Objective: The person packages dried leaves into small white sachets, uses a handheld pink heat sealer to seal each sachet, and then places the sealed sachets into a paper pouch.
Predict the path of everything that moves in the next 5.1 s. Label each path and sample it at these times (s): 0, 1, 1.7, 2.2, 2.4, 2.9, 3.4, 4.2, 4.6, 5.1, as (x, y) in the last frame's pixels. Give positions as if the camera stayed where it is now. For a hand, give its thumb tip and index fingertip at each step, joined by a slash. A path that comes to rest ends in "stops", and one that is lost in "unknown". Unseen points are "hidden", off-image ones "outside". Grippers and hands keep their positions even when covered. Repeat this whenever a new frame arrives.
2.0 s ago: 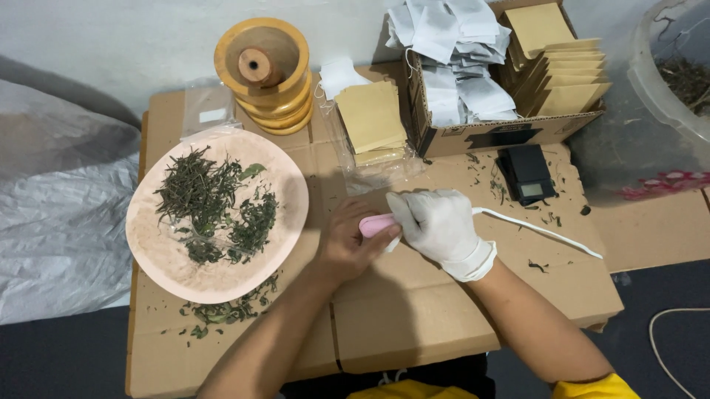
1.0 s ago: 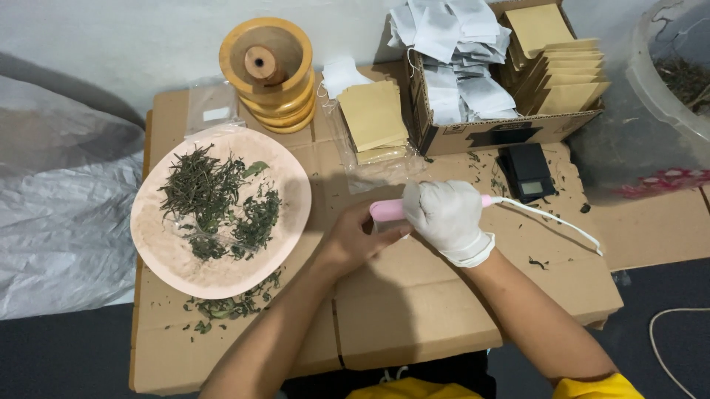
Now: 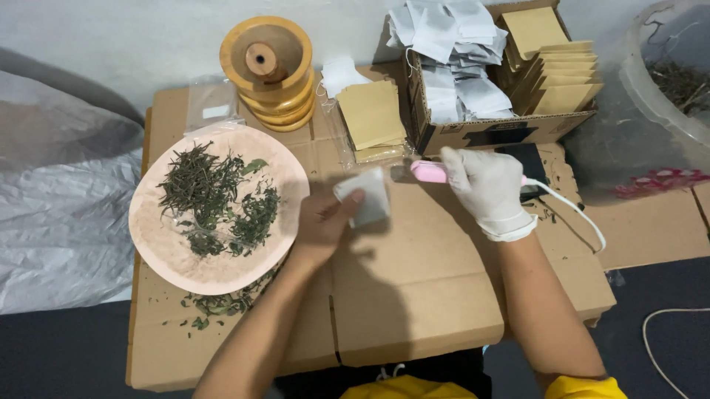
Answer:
pink handheld heat sealer: (460, 175) (407, 204) stops
small white sachet: (365, 197) (335, 183) (382, 241) (373, 248) stops
brown paper pouch: (372, 113) (372, 113) (388, 127) (368, 176) (362, 183) (345, 193) (369, 191) (366, 188) (363, 191) (348, 212)
left hand: (363, 191)/(369, 197) (328, 179)/(333, 177) (388, 223)/(392, 190) (372, 196)/(362, 165) (369, 198)/(365, 192) (356, 190)/(349, 192) (355, 193)/(361, 185) (354, 189)/(355, 186) (359, 192)/(356, 190) (371, 205)/(379, 177)
right hand: (444, 155)/(460, 175) (366, 155)/(361, 137) (402, 134)/(404, 130) (385, 189)/(381, 179) (380, 193)/(368, 184) (369, 190)/(367, 168) (374, 188)/(372, 167) (376, 182)/(383, 176) (371, 188)/(383, 186) (363, 200)/(366, 196)

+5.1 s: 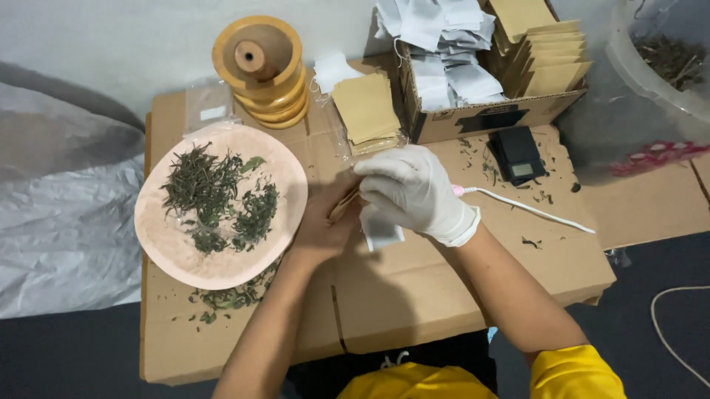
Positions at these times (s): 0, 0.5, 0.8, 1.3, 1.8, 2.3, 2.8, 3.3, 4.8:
small white sachet: (382, 227) (382, 227) (382, 227) (382, 227) (382, 227) (382, 227) (382, 227) (382, 227) (360, 175)
brown paper pouch: (346, 202) (347, 203) (351, 207) (368, 210) (375, 222) (376, 226) (376, 219) (365, 213) (352, 207)
left hand: (368, 194)/(375, 166) (358, 209)/(358, 169) (362, 220)/(367, 173) (367, 232)/(378, 181) (337, 237)/(375, 184) (367, 248)/(384, 187) (361, 213)/(392, 182) (368, 228)/(390, 181) (377, 226)/(374, 177)
right hand: (360, 188)/(362, 185) (364, 205)/(372, 204) (360, 202)/(366, 196) (382, 211)/(396, 212) (413, 212)/(441, 228) (397, 245)/(388, 169) (371, 224)/(363, 197) (388, 218)/(384, 219) (387, 180)/(397, 177)

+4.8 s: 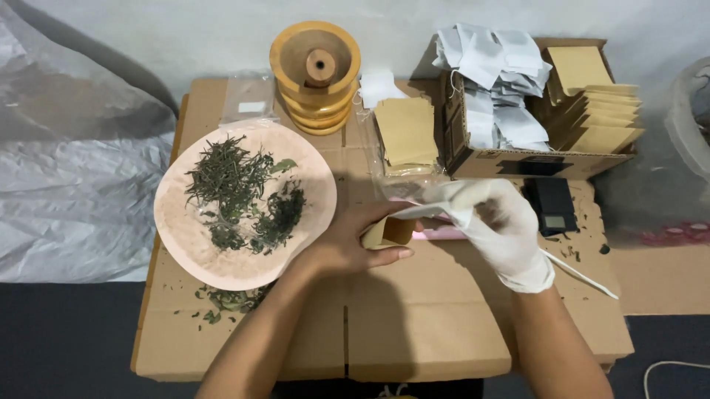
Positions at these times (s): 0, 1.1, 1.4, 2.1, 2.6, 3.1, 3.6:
small white sachet: (427, 212) (405, 228) (399, 221) (394, 218) (384, 211) (375, 204) hidden
brown paper pouch: (387, 232) (376, 218) (379, 219) (375, 216) (376, 216) (367, 206) (379, 221)
left hand: (411, 256)/(412, 205) (373, 240)/(397, 182) (383, 247)/(394, 188) (375, 238)/(395, 184) (375, 237)/(392, 188) (394, 227)/(389, 170) (398, 242)/(411, 185)
right hand: (438, 215)/(449, 214) (419, 246)/(419, 231) (393, 231)/(402, 229) (394, 230)/(405, 227) (393, 235)/(399, 228) (398, 263)/(408, 221) (396, 223)/(397, 217)

